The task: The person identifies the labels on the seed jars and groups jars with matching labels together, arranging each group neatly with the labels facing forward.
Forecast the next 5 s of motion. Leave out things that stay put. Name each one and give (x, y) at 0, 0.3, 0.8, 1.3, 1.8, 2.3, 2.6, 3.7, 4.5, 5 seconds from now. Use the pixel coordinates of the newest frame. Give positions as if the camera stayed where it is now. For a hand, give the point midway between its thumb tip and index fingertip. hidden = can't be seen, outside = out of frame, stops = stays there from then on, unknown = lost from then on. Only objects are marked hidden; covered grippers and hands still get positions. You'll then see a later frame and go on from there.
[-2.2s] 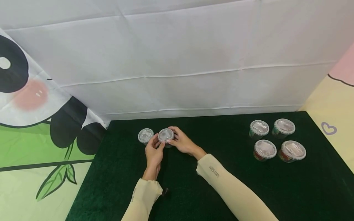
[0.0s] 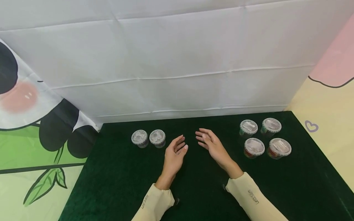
left hand: (180, 140) (183, 140) (190, 141) (197, 144) (204, 146) (212, 148) (216, 149) (236, 147) (242, 146) (243, 146)
right hand: (196, 131) (202, 133) (212, 135) (223, 135) (236, 137) (247, 139) (252, 141) (258, 153) (255, 150) (253, 148)

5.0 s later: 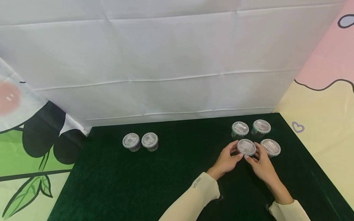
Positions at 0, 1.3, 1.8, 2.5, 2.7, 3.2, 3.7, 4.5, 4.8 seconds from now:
red-labeled seed jar with clear lid: (246, 149) (225, 154) (214, 156) (204, 156) (202, 156) (201, 155) (199, 155) (197, 154) (196, 155)
left hand: (235, 147) (216, 148) (204, 148) (193, 147) (192, 147) (189, 147) (187, 147) stops
right hand: (245, 149) (224, 148) (212, 149) (202, 147) (200, 147) (198, 146) (196, 146) stops

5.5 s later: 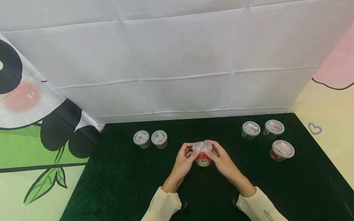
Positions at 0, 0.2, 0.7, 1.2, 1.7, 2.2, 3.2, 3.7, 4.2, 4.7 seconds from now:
red-labeled seed jar with clear lid: (203, 154) (203, 154) (201, 152) (199, 148) (196, 143) (195, 139) stops
left hand: (192, 145) (193, 145) (191, 144) (189, 140) (187, 137) (186, 134) stops
right hand: (200, 144) (201, 144) (198, 143) (196, 139) (194, 136) stops

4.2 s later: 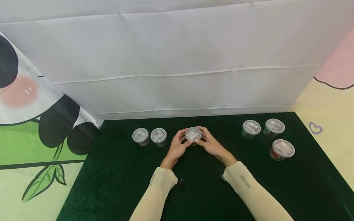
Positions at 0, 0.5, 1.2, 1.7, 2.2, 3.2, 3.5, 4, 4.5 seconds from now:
left hand: (185, 134) (184, 133) (186, 134) (197, 137) (212, 142) (232, 148) (239, 150) (251, 152) (260, 152)
right hand: (191, 133) (193, 132) (211, 132) (225, 135) (235, 137) (266, 142) (276, 142) (290, 145) (289, 149)

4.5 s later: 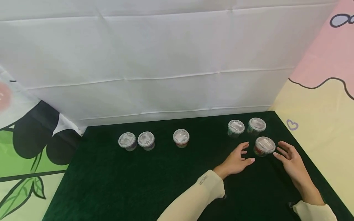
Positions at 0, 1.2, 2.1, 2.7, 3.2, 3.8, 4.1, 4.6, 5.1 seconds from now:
red-labeled seed jar with clear lid: (264, 147) (264, 147) (244, 149) (230, 151) (222, 152) (214, 153) (211, 154) (207, 157) (204, 158)
left hand: (245, 150) (253, 148) (234, 144) (222, 146) (215, 147) (205, 147) (202, 147) (198, 149) (196, 149)
right hand: (270, 146) (262, 146) (243, 146) (229, 147) (221, 147) (213, 147) (210, 147) (205, 148) (202, 149)

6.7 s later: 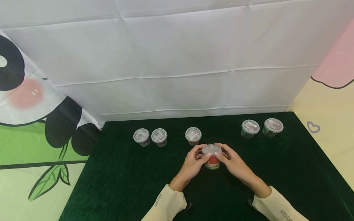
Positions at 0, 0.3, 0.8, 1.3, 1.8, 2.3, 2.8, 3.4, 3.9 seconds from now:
red-labeled seed jar with clear lid: (212, 157) (212, 157) (212, 156) (212, 156) (212, 156) (212, 157) (214, 155) (217, 150) (218, 145)
left hand: (203, 148) (203, 148) (203, 148) (203, 148) (202, 148) (202, 148) (204, 147) (209, 145) (210, 141)
right hand: (210, 148) (210, 148) (209, 148) (210, 148) (210, 148) (210, 148) (211, 147) (215, 145) (215, 142)

